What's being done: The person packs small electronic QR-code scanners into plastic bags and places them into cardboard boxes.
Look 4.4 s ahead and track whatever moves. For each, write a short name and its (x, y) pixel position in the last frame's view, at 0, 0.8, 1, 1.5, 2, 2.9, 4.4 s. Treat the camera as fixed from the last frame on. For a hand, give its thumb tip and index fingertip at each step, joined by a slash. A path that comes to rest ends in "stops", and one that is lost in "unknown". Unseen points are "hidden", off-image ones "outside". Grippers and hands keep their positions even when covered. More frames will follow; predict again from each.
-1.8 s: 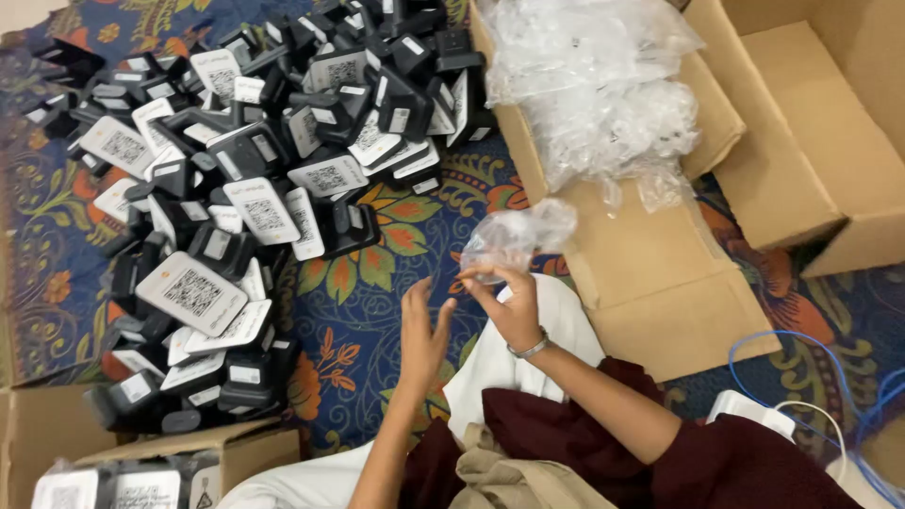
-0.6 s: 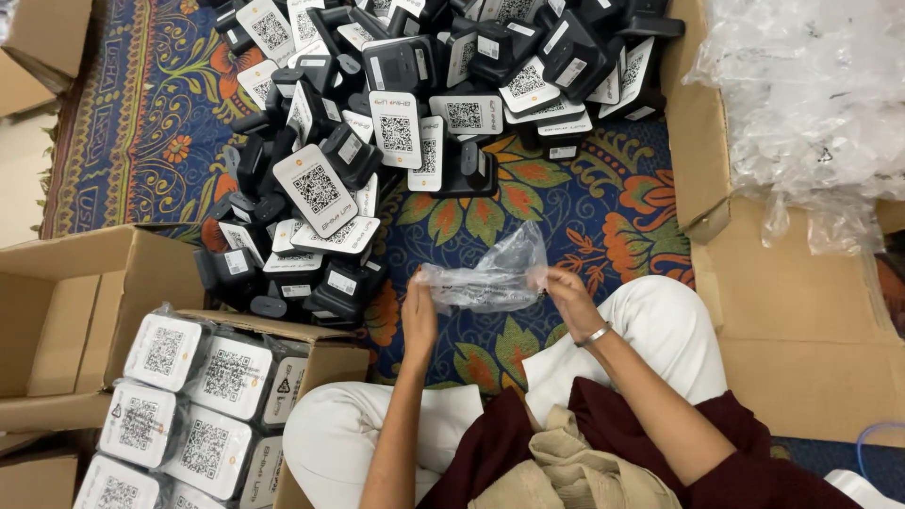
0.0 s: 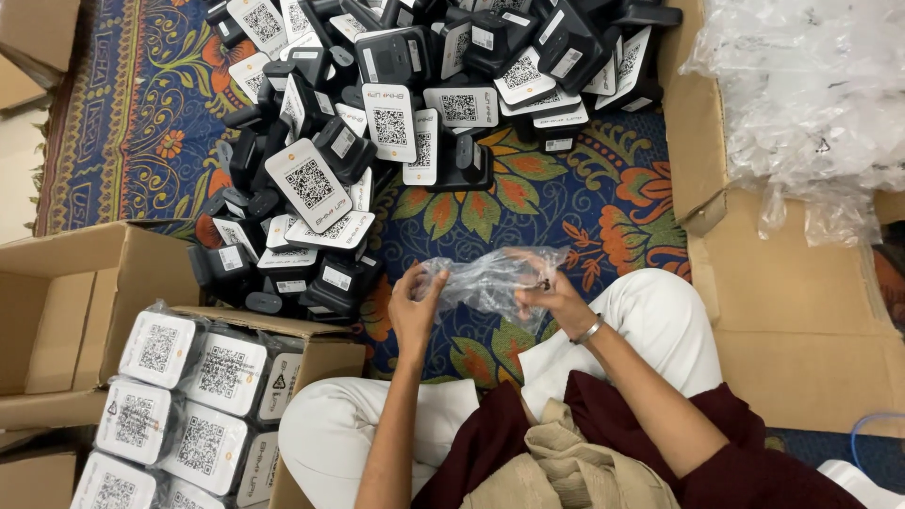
clear plastic bag: (492, 280) (467, 290) (466, 286) (448, 301) (440, 268) (382, 257) (530, 285)
black and white QR-code scanner: (338, 280) (338, 280) (338, 280) (338, 280) (338, 280) (432, 274) (581, 250)
left hand: (444, 275)/(424, 270) (397, 270)/(392, 272) (385, 267)/(381, 267) (514, 293)/(483, 274) (402, 263)/(404, 259) (351, 265)/(357, 255) (508, 232)/(504, 235)
right hand: (517, 294)/(510, 253) (518, 306)/(512, 242) (522, 299)/(526, 229) (506, 339)/(499, 260) (511, 243)/(504, 236) (495, 286)/(479, 265) (592, 225)/(569, 230)

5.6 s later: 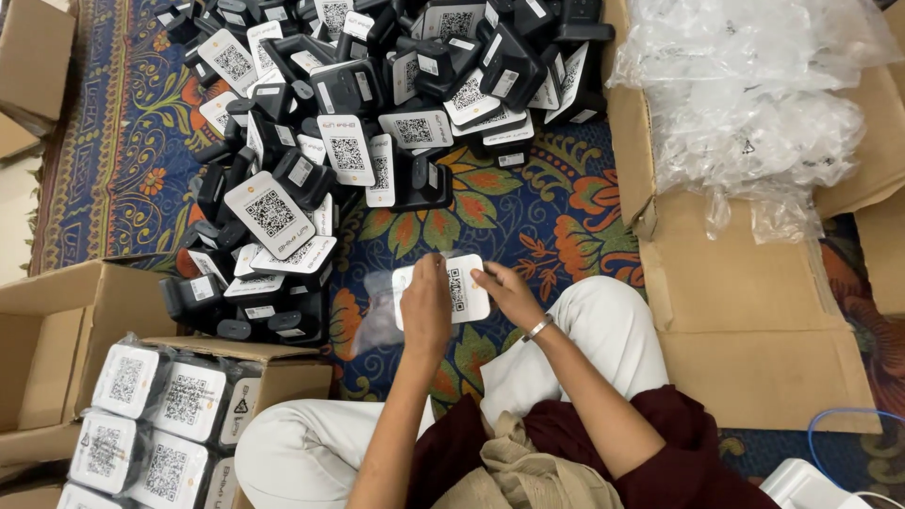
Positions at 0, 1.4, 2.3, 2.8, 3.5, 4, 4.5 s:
clear plastic bag: (385, 311) (451, 301) (450, 316) (463, 335) (368, 305) outside outside
black and white QR-code scanner: (450, 291) (445, 330) (444, 335) (460, 343) (353, 315) outside outside
left hand: (442, 265)/(437, 263) (389, 272)/(386, 269) (442, 292)/(449, 287) (473, 339)/(465, 310) (354, 323)/(364, 316) outside outside
right hand: (474, 273)/(468, 277) (487, 262)/(497, 231) (452, 295)/(454, 278) (465, 297)/(479, 285) (396, 327)/(421, 283) outside/(105, 457) outside

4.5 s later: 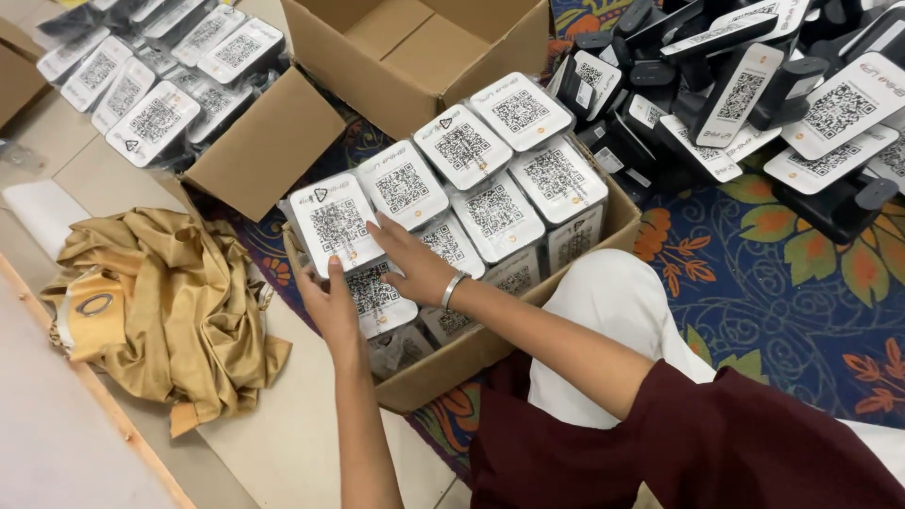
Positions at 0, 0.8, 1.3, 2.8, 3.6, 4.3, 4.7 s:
clear plastic bag: (337, 226) (337, 205) stops
black and white QR-code scanner: (337, 226) (337, 205) stops
clear plastic bag: hidden hidden hidden outside (815, 313) (737, 314) (762, 333)
clear plastic bag: hidden hidden hidden outside (815, 349) stops
left hand: (332, 258)/(323, 258) (448, 243)/(419, 213) (853, 318)/(877, 285) (878, 353)/(875, 329) (777, 291)/(774, 273) (779, 387)/(806, 374) (778, 275)/(767, 251)
right hand: (381, 279)/(367, 218) (466, 270)/(447, 229) (875, 292)/outside outside (810, 372)/(824, 366) (703, 351)/(708, 329) (790, 367)/(748, 311)

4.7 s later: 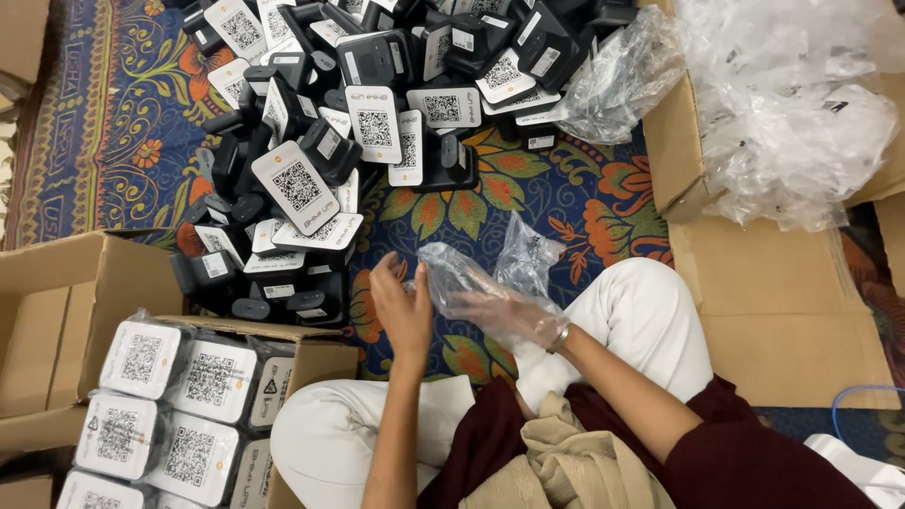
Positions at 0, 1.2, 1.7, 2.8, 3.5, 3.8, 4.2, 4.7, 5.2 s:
clear plastic bag: (474, 290) (438, 290) (412, 309) (201, 285) (318, 256) (400, 251) (421, 256) (413, 281) (413, 307)
black and white QR-code scanner: (321, 232) (321, 232) (321, 232) (321, 227) (451, 256) (529, 246) (525, 284) (495, 290) (444, 309)
left hand: (416, 267)/(399, 257) (354, 270)/(362, 287) (481, 294)/(456, 272) (226, 301)/(190, 280) (339, 275)/(305, 244) (389, 279)/(377, 233) (445, 292)/(456, 247) (438, 291)/(457, 251) (472, 303)/(485, 258)
right hand: (498, 302)/(463, 277) (510, 305)/(500, 239) (486, 331)/(483, 256) (310, 263)/(304, 255) (495, 246)/(484, 252) (571, 243)/(563, 242) (556, 250)/(548, 264) (509, 284)/(508, 271) (492, 303)/(483, 287)

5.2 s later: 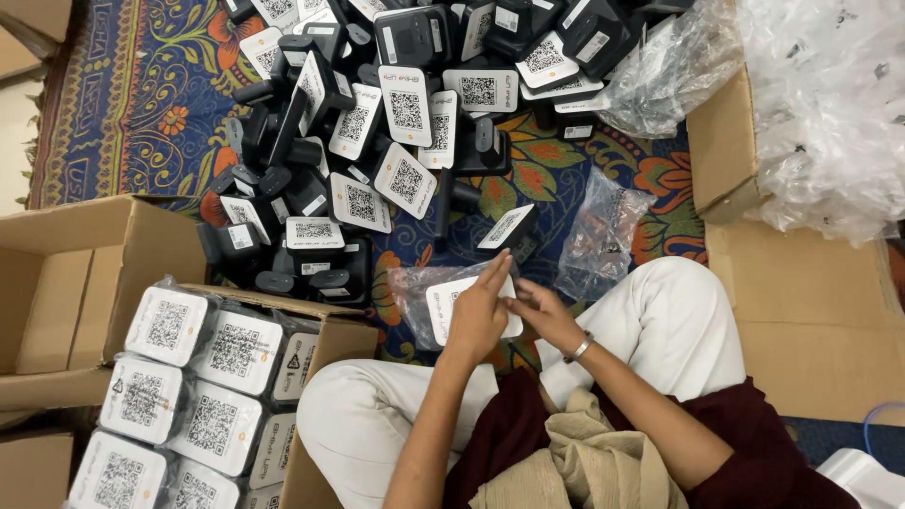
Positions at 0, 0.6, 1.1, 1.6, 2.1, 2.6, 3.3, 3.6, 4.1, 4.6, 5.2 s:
clear plastic bag: (431, 301) (499, 297) (508, 297) (499, 290) (510, 295) (509, 309) (512, 302) (481, 281) (296, 323) (258, 349) (268, 352)
black and white QR-code scanner: (470, 308) (497, 329) (493, 333) (495, 331) (508, 331) (505, 330) (509, 305) (475, 278) (285, 330) (246, 350) (263, 355)
left hand: (492, 301)/(508, 256) (492, 291)/(478, 239) (453, 290)/(482, 239) (442, 264)/(440, 251) (484, 273)/(477, 254) (496, 283)/(498, 272) (512, 286)/(492, 277) (448, 245)/(438, 248) (246, 295)/(249, 303) (214, 314)/(212, 318) (238, 302)/(230, 306)
right hand: (510, 301)/(500, 284) (512, 312)/(510, 307) (570, 293)/(524, 289) (560, 274)/(564, 266) (534, 308)/(541, 266) (505, 284)/(501, 277) (529, 273)/(532, 274) (505, 286)/(508, 249) (307, 337)/(294, 301) (254, 329)/(245, 325) (274, 330)/(258, 314)

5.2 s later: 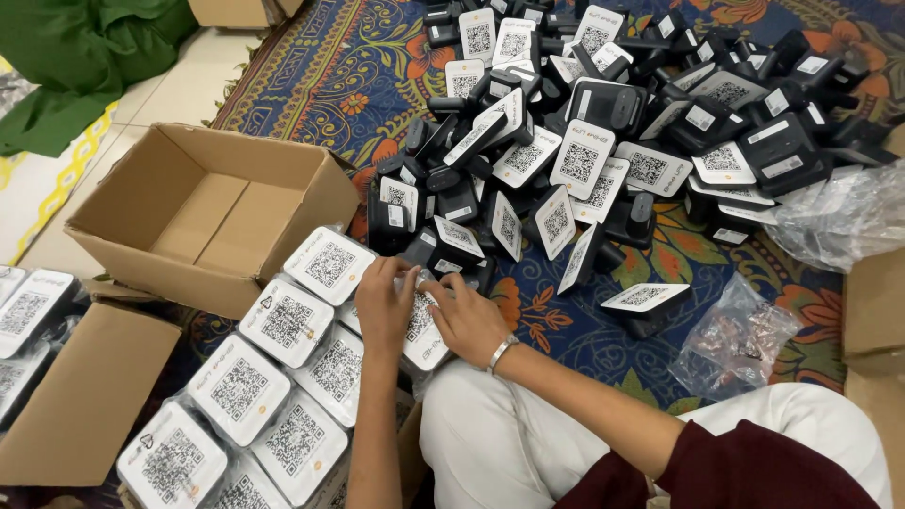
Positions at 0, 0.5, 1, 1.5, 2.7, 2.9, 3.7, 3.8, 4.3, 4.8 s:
clear plastic bag: (735, 339) (735, 339) (720, 353) (705, 326) (639, 371) (635, 365) (639, 345) (637, 352) (635, 361) (593, 303)
black and white QR-code scanner: (646, 305) (646, 305) (663, 327) (692, 321) stops
left hand: (418, 269)/(408, 270) (481, 262)/(476, 261) (641, 365)/(639, 345) (623, 312)/(607, 302) (645, 326)/(643, 315) (615, 303)/(614, 298) (570, 281)/(567, 279) (571, 281)/(569, 280) (599, 287)/(583, 277) (622, 319)/(624, 302)
right hand: (434, 308)/(425, 287) (499, 326)/(508, 289) (692, 366)/(761, 347) (703, 376)/(723, 348) (667, 401)/(654, 389) (670, 395)/(657, 382) (713, 371)/(677, 354) (710, 385)/(666, 345) (674, 403)/(663, 332) (612, 344)/(612, 314)

